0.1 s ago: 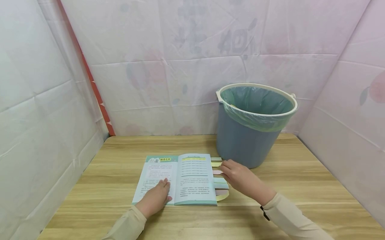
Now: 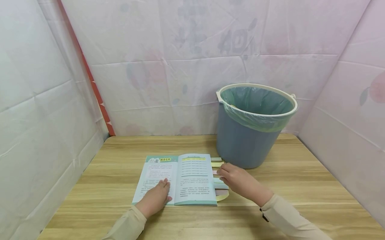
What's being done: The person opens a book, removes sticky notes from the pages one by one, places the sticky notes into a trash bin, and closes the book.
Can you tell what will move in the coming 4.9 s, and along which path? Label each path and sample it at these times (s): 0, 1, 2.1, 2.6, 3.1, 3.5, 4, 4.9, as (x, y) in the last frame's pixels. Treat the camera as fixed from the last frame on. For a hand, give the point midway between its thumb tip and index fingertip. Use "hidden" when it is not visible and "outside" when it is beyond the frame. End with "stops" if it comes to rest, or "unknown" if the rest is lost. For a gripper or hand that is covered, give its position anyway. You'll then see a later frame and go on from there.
light blue sticky strip: (221, 186) (214, 182) (213, 184) (213, 180) (217, 169) (222, 157) (230, 141) (251, 108)
right hand: (227, 179) (224, 191) (223, 188) (224, 184) (227, 172) (233, 160) (241, 143) (264, 110)

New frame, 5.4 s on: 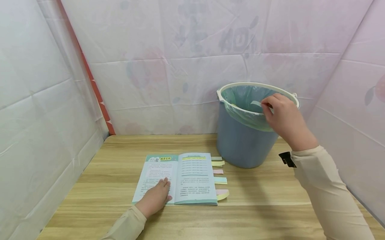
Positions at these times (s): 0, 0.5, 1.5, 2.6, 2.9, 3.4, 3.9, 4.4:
right hand: (271, 105) (272, 106) (248, 125) (217, 189) (217, 203) (220, 199) (219, 187) (217, 181)

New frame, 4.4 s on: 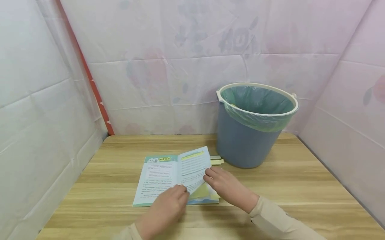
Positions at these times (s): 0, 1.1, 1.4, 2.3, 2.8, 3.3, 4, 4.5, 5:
yellow square sticky note: (200, 192) (200, 192) (200, 192) (200, 192) (200, 192) (193, 186) (193, 182) (192, 180) (194, 178)
left hand: (191, 199) (197, 195) (191, 195) (174, 195) stops
right hand: (216, 182) (211, 183) (213, 193) (215, 199) (213, 198) (204, 199) (206, 193) (210, 188) (214, 184)

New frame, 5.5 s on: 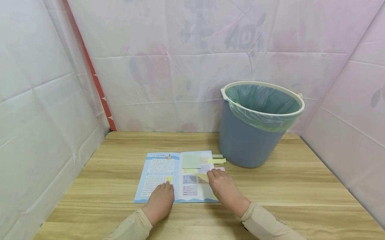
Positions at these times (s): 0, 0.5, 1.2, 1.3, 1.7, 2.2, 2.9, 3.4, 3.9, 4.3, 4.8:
yellow square sticky note: (203, 177) (206, 173) (210, 166) (211, 164) (215, 152) (222, 132) (246, 105) (262, 100) (263, 103) hidden hidden
right hand: (220, 181) (222, 178) (224, 170) (226, 168) (234, 159) (243, 138) (268, 112) (282, 104) (282, 103) (280, 105) (257, 120)

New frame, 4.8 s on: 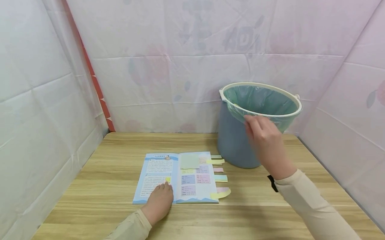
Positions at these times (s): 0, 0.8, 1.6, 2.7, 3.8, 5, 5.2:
right hand: (254, 121) (214, 161) (202, 170) (200, 169) (198, 168) (204, 162) (205, 161)

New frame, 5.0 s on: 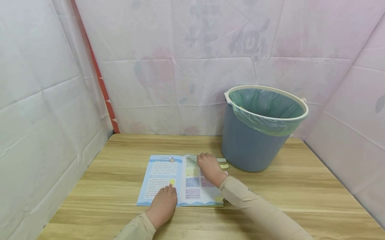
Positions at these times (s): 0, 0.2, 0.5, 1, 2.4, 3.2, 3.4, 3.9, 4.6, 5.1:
pale green square sticky note: (193, 159) (193, 158) (195, 157) (196, 155) (203, 143) (269, 92) (273, 95) (270, 103) hidden hidden
right hand: (208, 164) (209, 164) (210, 162) (213, 159) (224, 153) (291, 105) (293, 106) (291, 109) (282, 113) (238, 167)

